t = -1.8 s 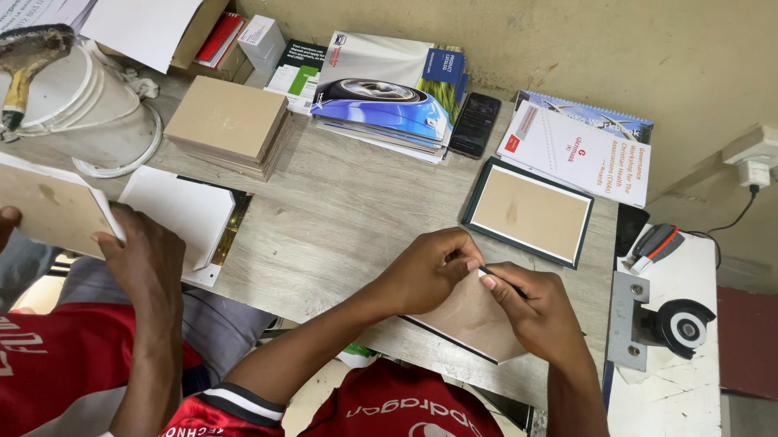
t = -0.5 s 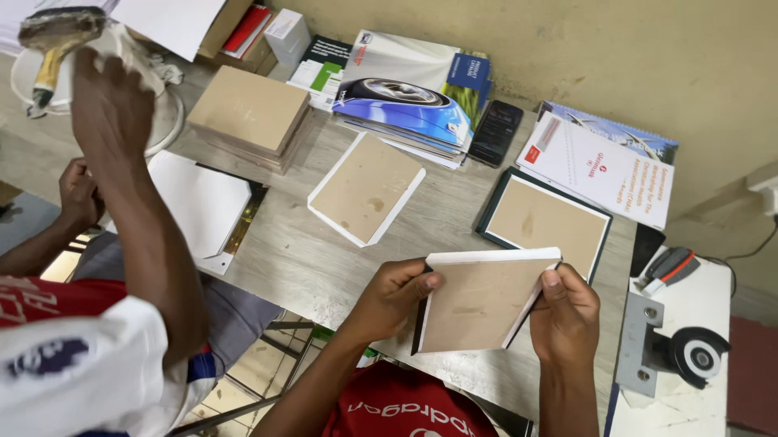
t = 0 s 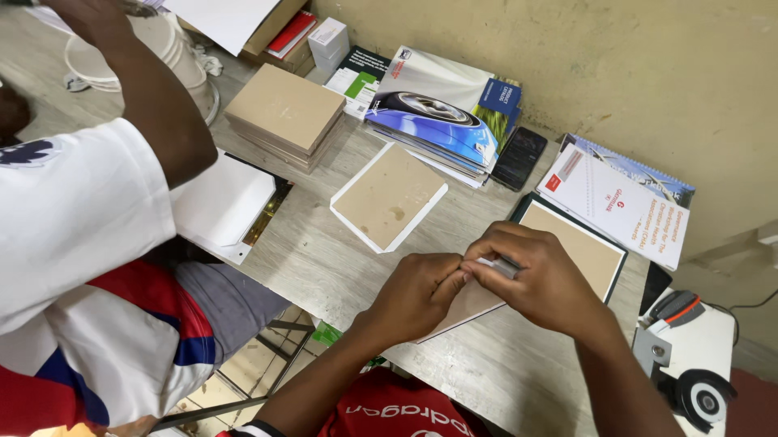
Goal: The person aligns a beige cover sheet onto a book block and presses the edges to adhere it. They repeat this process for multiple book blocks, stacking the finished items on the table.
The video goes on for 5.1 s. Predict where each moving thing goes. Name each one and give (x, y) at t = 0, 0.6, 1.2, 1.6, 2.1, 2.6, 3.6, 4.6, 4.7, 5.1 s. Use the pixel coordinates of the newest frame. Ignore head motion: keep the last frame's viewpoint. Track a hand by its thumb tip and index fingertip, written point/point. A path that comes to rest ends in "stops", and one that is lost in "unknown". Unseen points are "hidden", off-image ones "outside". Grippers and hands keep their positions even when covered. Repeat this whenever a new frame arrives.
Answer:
beige board with dark green cover wrap: (468, 303) (439, 315) (427, 303) (437, 277) (450, 289) (431, 309) (435, 319) (444, 326) (440, 326) (438, 322)
left hand: (465, 265)/(456, 291) (443, 249)/(441, 275) (431, 230)/(431, 266) (403, 220)/(379, 248) (423, 225)/(441, 238) (409, 241)/(424, 243) (417, 254)/(426, 254) (419, 271)/(424, 266) (420, 271)/(425, 266) (434, 284)/(434, 275)
right hand: (463, 266)/(465, 263) (446, 247)/(451, 251) (450, 257)/(437, 240) (501, 287)/(520, 253) (535, 293)/(523, 279) (498, 295)/(494, 286) (500, 292)/(492, 290) (488, 284)/(489, 278) (487, 285)/(487, 277) (472, 298)/(476, 285)

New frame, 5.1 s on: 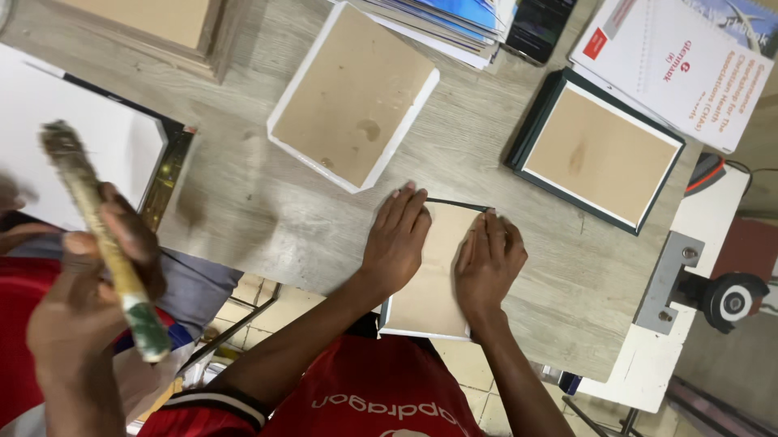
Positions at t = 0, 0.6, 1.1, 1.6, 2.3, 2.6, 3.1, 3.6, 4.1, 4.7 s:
left hand: (425, 224)/(424, 211) (444, 226)/(445, 198) (448, 237)/(453, 204) (454, 237)/(461, 208) (450, 239)/(429, 199) (453, 243)/(424, 203) (448, 243)/(429, 201) (447, 241)/(431, 199) (442, 237)/(425, 202) (447, 240)/(419, 201)
right hand: (474, 232)/(478, 215) (451, 224)/(472, 198) (464, 221)/(487, 197) (468, 221)/(475, 193) (458, 229)/(462, 207) (471, 230)/(468, 203) (485, 225)/(471, 202) (458, 203)/(447, 201) (446, 216)/(431, 201) (502, 263)/(498, 233)

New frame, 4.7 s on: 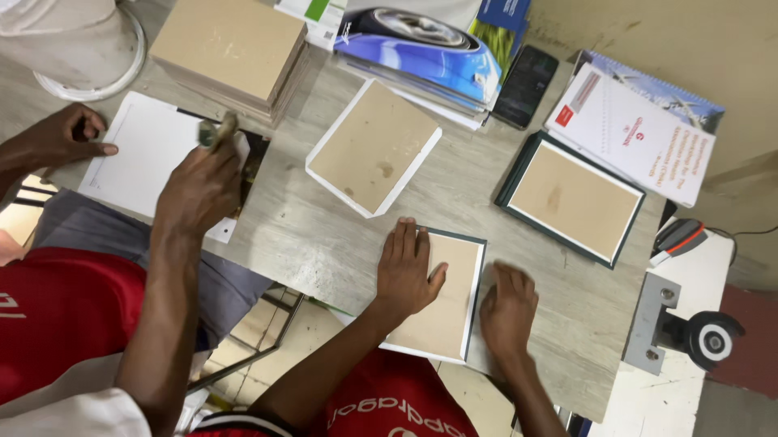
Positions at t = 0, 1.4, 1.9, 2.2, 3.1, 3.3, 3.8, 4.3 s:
beige board with dark green cover wrap: (435, 295) (488, 285) (483, 316) (483, 369) (514, 396) (508, 394) (505, 402) (479, 347)
left hand: (447, 265)/(424, 230) (418, 274)/(394, 293) (437, 286)/(430, 249) (513, 290)/(490, 297) (513, 308)/(479, 326) (498, 305)/(491, 311) (514, 334)/(495, 339) (438, 317)/(410, 333)
right hand: (498, 294)/(493, 266) (636, 339)/(688, 315) (541, 283)/(518, 280) (514, 313)/(501, 302) (523, 331)/(511, 329) (520, 331)/(506, 333) (519, 339)/(510, 344) (556, 318)/(557, 345)

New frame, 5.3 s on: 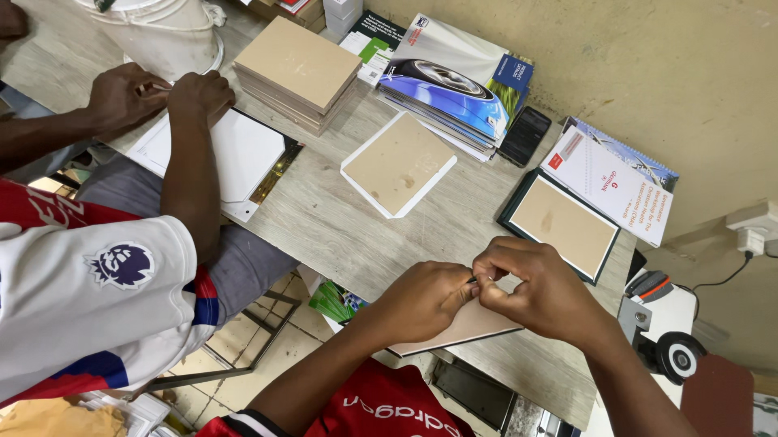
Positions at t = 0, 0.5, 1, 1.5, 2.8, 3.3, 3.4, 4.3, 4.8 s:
beige board with dark green cover wrap: (462, 318) (439, 324) (445, 319) (444, 306) (431, 301) (435, 305) (441, 297) (445, 286) (454, 284)
left hand: (475, 281)/(460, 303) (464, 276)/(443, 298) (457, 275)/(443, 299) (437, 273)/(455, 290) (406, 243)/(408, 264) (420, 239)/(421, 247) (425, 230)/(426, 242) (443, 245)/(444, 245) (470, 248)/(463, 241)
right hand: (476, 281)/(487, 287) (473, 281)/(470, 284) (471, 283)/(462, 277) (475, 292)/(474, 286) (502, 298)/(495, 290) (484, 273)/(482, 267) (491, 264)/(488, 259) (466, 252)/(479, 253) (471, 250)/(474, 247)

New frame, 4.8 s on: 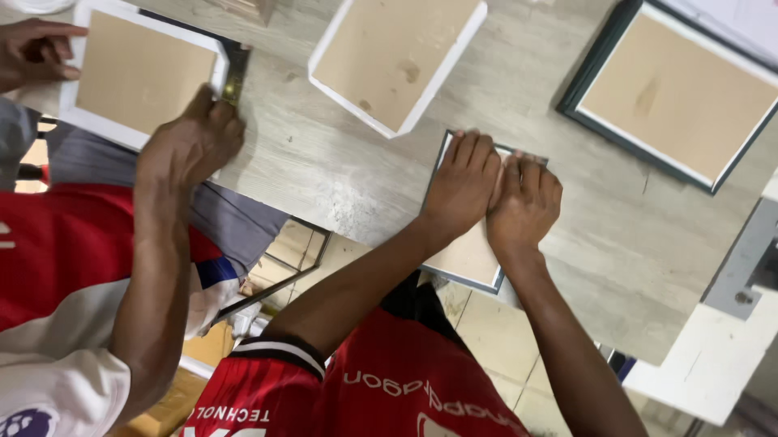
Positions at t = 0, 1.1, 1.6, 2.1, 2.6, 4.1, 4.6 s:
beige board with dark green cover wrap: (481, 216) (475, 246) (471, 246) (464, 244) (462, 240) (461, 239) (476, 230)
left hand: (501, 165)/(492, 154) (493, 199)/(496, 172) (490, 205)/(483, 167) (488, 210)/(480, 164) (489, 206)/(474, 162) (475, 207)/(453, 156) (466, 189)/(441, 153)
right hand: (504, 165)/(509, 158) (498, 192)/(508, 179) (496, 204)/(521, 177) (504, 197)/(508, 171) (508, 195)/(505, 176) (487, 307)/(477, 328) (504, 292)/(490, 283)

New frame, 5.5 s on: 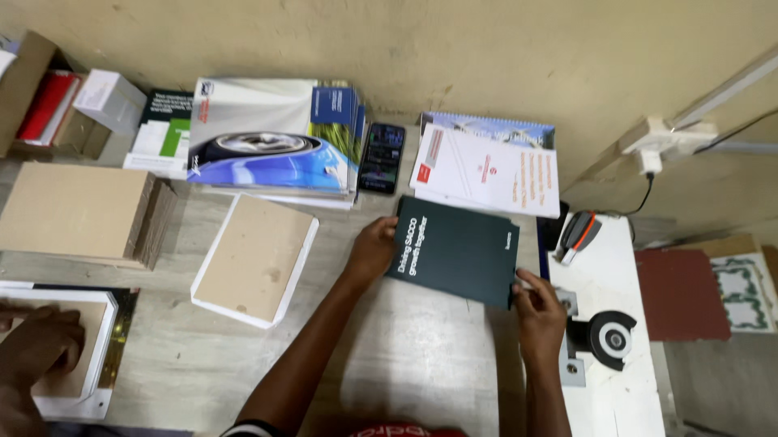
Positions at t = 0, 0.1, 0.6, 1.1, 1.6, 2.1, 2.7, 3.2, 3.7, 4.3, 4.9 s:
stained beige board with white paper flaps: (255, 259) (255, 259) (255, 259) (255, 259) (255, 259) (255, 259) (255, 259) (262, 254) (298, 258) (364, 380) (382, 380)
left hand: (394, 240)/(403, 217) (396, 240)/(401, 219) (395, 243)/(394, 221) (395, 244)/(392, 219) (418, 240)/(395, 208) (433, 207)/(420, 194) (182, 290)/(173, 286) (178, 269)/(182, 266) (262, 284)/(262, 279) (332, 377)/(306, 303) (335, 367)/(345, 336)
right hand: (512, 285)/(518, 267) (507, 276)/(513, 260) (503, 275)/(509, 260) (504, 273)/(505, 264) (487, 255)/(515, 239) (490, 256)/(516, 242) (415, 288)/(407, 281) (414, 310)/(402, 307) (395, 316)/(386, 314) (372, 371)/(362, 359) (404, 372)/(395, 338)

